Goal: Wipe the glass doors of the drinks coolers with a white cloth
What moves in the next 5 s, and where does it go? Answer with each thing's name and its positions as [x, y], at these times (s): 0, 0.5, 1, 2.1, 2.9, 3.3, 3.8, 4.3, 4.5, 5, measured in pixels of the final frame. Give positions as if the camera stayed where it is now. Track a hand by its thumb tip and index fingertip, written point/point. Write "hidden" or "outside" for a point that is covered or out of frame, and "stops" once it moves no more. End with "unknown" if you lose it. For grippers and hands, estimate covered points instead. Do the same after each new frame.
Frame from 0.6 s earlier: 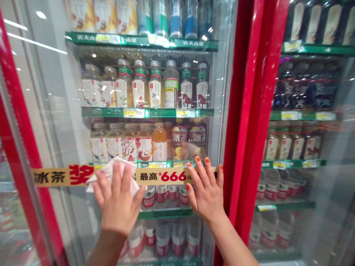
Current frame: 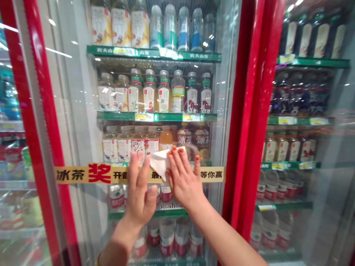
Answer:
white cloth: [164, 163] [212, 143] [214, 165] [176, 196] [176, 188] [177, 179] [172, 173] [151, 182] [176, 162] [152, 171]
left hand: [152, 183]/[142, 158] [154, 172]/[148, 154] [154, 172]/[148, 155] [153, 173]/[148, 155] [138, 190]/[129, 176] [138, 193]/[129, 180] [138, 193]/[128, 180] [135, 197]/[125, 183] [125, 209]/[109, 196] [124, 215]/[105, 205]
right hand: [173, 171]/[173, 153] [184, 163]/[202, 143] [185, 180]/[206, 162] [168, 209]/[172, 188] [173, 192]/[164, 179] [173, 182]/[164, 167] [166, 184]/[153, 170] [152, 192]/[138, 179] [164, 179]/[154, 163] [141, 186]/[129, 170]

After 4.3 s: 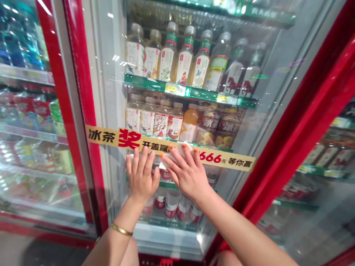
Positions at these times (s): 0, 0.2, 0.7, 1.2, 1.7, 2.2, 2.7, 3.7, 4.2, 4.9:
white cloth: [175, 159] [206, 144] [180, 148] [167, 127] [178, 122] [168, 149] [210, 154] [216, 176] [216, 174] [207, 168]
left hand: [157, 169]/[153, 154] [147, 177]/[135, 163] [144, 182]/[131, 170] [143, 183]/[131, 171] [143, 183]/[131, 171] [142, 184]/[132, 171] [177, 168]/[178, 153] [176, 172]/[178, 156] [176, 171]/[177, 156] [177, 169]/[178, 156]
right hand: [174, 168]/[166, 153] [188, 159]/[185, 141] [165, 160]/[159, 143] [150, 147]/[146, 124] [165, 140]/[161, 119] [161, 164]/[160, 144] [200, 164]/[205, 148] [198, 186]/[215, 173] [201, 181]/[211, 168] [192, 172]/[196, 156]

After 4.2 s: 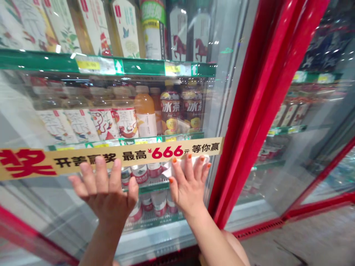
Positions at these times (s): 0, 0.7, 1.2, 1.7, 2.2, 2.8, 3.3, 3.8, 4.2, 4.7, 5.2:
white cloth: [183, 166] [166, 165] [172, 149] [173, 157] [157, 163] [135, 141] [108, 127] [101, 122] [106, 141] [62, 144] [43, 135]
left hand: [133, 178]/[117, 164] [133, 176]/[116, 165] [114, 157]/[87, 134] [121, 154]/[96, 131] [119, 155]/[96, 131] [82, 165]/[40, 145] [71, 174]/[37, 147] [57, 185]/[12, 153] [57, 175]/outside [34, 195]/outside outside
right hand: [170, 179]/[173, 164] [154, 174]/[146, 156] [156, 166]/[145, 147] [156, 173]/[149, 155] [149, 173]/[138, 156] [124, 164]/[101, 142] [98, 160]/[66, 133] [91, 149]/[56, 118] [90, 172]/[57, 151] [49, 176]/[13, 157] unknown

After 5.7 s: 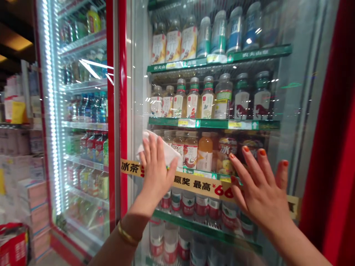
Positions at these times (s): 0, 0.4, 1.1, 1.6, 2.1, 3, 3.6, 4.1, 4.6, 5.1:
white cloth: [159, 151] [162, 176] [150, 160] [155, 155] [168, 170] [178, 176] [188, 195] [190, 201] [185, 233] hidden
left hand: [171, 161]/[158, 141] [173, 186]/[169, 167] [150, 156]/[153, 148] [162, 155]/[153, 137] [171, 176]/[171, 158] [185, 181]/[175, 162] [194, 198]/[197, 182] [203, 209]/[205, 190] [186, 226]/[188, 211] [166, 222]/[161, 207]
right hand: [231, 181]/[232, 158] [229, 185]/[233, 163] [229, 185]/[235, 162] [226, 182]/[232, 162] [226, 183]/[232, 163] [228, 196]/[236, 178] [229, 201]/[238, 183] [230, 204]/[238, 187] [230, 207]/[240, 189] [232, 209]/[240, 189]

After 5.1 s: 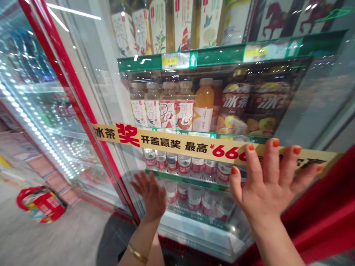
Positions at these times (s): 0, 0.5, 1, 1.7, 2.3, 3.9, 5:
white cloth: hidden hidden hidden [187, 181] [164, 164] [138, 162] [138, 134]
left hand: [161, 182]/[151, 171] [156, 177]/[139, 167] [150, 173]/[132, 160] [186, 181]/[183, 166] [182, 166]/[174, 147] [151, 163]/[129, 151] [149, 136]/[123, 116]
right hand: [233, 168]/[249, 146] [232, 168]/[249, 147] [232, 168]/[250, 148] [232, 169]/[249, 148] [231, 171]/[250, 153] [229, 186]/[244, 176] [227, 188]/[247, 177]

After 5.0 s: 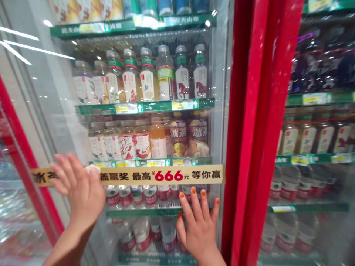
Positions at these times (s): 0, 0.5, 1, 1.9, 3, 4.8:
white cloth: [90, 174] [99, 178] [93, 184] [80, 194] [151, 184] [123, 204]
left hand: [103, 173]/[75, 159] [109, 178]/[81, 165] unknown
right hand: [179, 211]/[183, 196] [181, 211]/[183, 197] [180, 212]/[182, 198] [179, 214]/[182, 198] [176, 188]/[180, 171] [183, 197]/[195, 172]

